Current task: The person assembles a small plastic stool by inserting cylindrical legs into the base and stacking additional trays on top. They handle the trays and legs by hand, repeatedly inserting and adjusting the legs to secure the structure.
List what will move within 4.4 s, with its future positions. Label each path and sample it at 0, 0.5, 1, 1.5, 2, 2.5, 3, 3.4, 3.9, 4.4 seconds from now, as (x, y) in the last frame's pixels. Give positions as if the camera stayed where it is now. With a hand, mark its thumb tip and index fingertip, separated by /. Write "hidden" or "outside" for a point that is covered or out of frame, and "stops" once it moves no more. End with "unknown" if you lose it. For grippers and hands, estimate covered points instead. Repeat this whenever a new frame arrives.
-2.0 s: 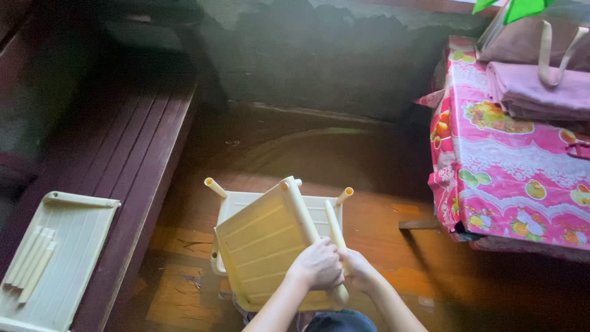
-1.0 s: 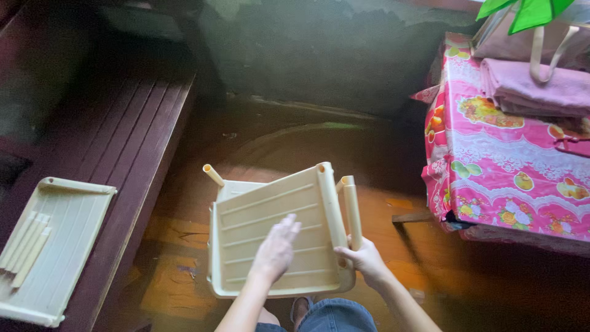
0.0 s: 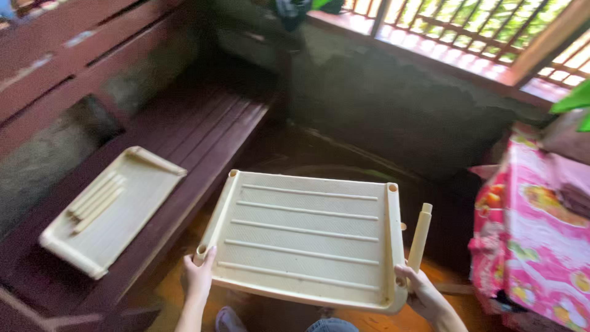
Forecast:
cream plastic tray with one attached leg: (304, 240) (213, 246) (182, 216) (191, 172) (200, 129) (200, 106) (194, 94) stops
cream cylindrical plastic leg: (419, 240) (329, 205) (281, 157) (284, 124) (268, 110) (252, 88) (237, 81) (233, 88) (228, 96) (217, 127)
left hand: (214, 248)/(202, 260) (101, 293)/(91, 315) (69, 270)/(72, 289) (106, 211)/(102, 231) (139, 155)/(136, 174) (159, 120)/(158, 134) (172, 106)/(169, 121) (170, 106)/(170, 119) (185, 110)/(183, 117) (189, 108)/(191, 116)
right hand: (397, 267)/(391, 265) (290, 228)/(289, 234) (240, 181)/(245, 184) (244, 131)/(249, 138) (232, 100)/(233, 107) (225, 72)/(228, 78) (219, 64)/(220, 69) (218, 66)/(217, 73) (212, 74)/(216, 78) (206, 85)/(209, 90)

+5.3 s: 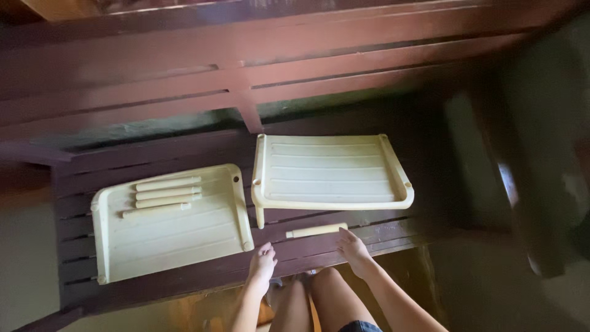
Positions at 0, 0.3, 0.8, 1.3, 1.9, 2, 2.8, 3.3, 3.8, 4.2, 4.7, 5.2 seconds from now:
left hand: (272, 249)/(271, 242) (270, 255)/(272, 250) (271, 256)/(279, 249) (292, 269)/(309, 263) outside outside outside outside outside outside outside outside
right hand: (342, 246)/(339, 228) (343, 245)/(341, 238) (357, 249)/(351, 242) (378, 294)/(364, 273) outside outside outside outside outside outside outside outside

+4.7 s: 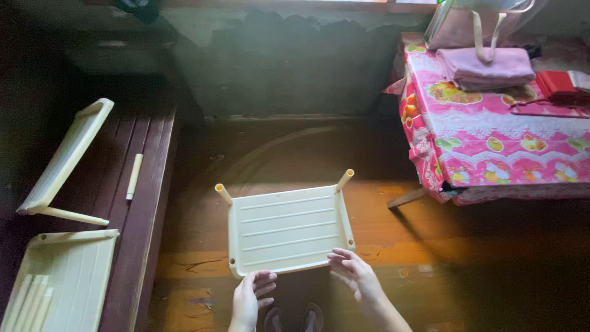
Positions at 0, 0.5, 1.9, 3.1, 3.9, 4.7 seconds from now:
cream plastic tiered rack: (289, 230) (289, 230) (305, 211) stops
cream cylindrical plastic leg: (224, 195) (224, 195) (254, 220) (267, 230) (280, 243) (288, 227)
left hand: (251, 273)/(267, 273) (233, 274)/(244, 275) (261, 230)/(249, 222) (272, 231)/(270, 228) (283, 242)/(282, 238) (282, 232)/(282, 227)
right hand: (346, 261)/(334, 251) (301, 273)/(296, 265) (336, 222)/(345, 213) (285, 245)/(283, 237) (295, 245)/(294, 238) (284, 237)/(285, 230)

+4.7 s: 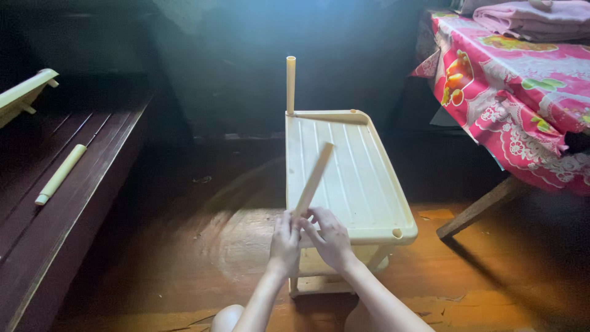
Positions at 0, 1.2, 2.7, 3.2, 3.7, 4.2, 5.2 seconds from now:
cream plastic tiered rack: (343, 175) (348, 138) stops
cream cylindrical plastic leg: (313, 183) (303, 207) outside outside outside outside outside
left hand: (298, 216)/(298, 211) (243, 199)/(256, 218) unknown
right hand: (303, 221)/(304, 211) (349, 152)/(335, 154) outside outside outside outside unknown

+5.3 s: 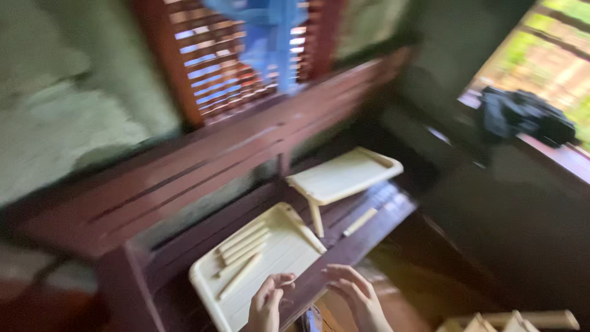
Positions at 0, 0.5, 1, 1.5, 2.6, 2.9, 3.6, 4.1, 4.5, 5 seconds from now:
cream plastic tiered rack: (493, 324) (493, 324) (493, 324) (493, 324) (493, 324) (493, 324) outside outside outside outside
cream cylindrical plastic leg: (549, 319) (549, 319) (549, 319) (549, 319) (549, 319) (556, 331) (541, 331) outside outside outside
left hand: (279, 291)/(290, 280) (387, 324)/(404, 325) outside outside outside outside outside outside outside outside
right hand: (343, 280)/(329, 270) outside outside outside outside outside outside outside outside outside

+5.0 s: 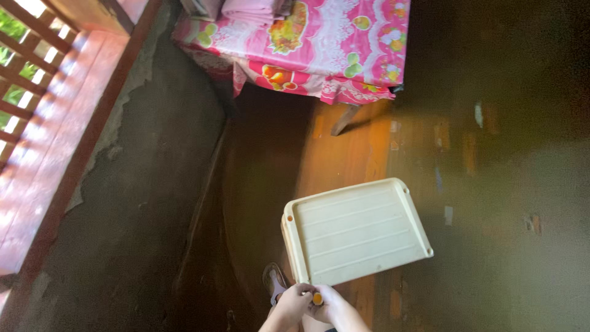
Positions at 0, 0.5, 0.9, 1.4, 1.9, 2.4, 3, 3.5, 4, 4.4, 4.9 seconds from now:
cream plastic tiered rack: (356, 232) (377, 231) (372, 233) (376, 232) (388, 222) (389, 228) (403, 220) (388, 245) (388, 245) (388, 245) hidden
cream cylindrical plastic leg: (316, 297) (323, 289) (331, 290) (327, 292) (362, 286) (357, 294) (372, 277) (354, 284) (336, 297) outside outside
left hand: (309, 296)/(315, 291) (320, 304)/(323, 289) (322, 300)/(320, 285) (323, 303)/(325, 297) (338, 299)/(339, 293) (353, 302)/(355, 296) (345, 310)/(348, 304) (337, 304)/(323, 287) outside/(297, 324) outside outside
right hand: (319, 282)/(311, 281) (318, 279)/(317, 281) (328, 282)/(325, 284) (324, 288)/(329, 288) (362, 280)/(362, 286) (362, 300)/(367, 298) (371, 279)/(373, 284) (376, 296)/(377, 292) (388, 315)/(384, 320) outside outside

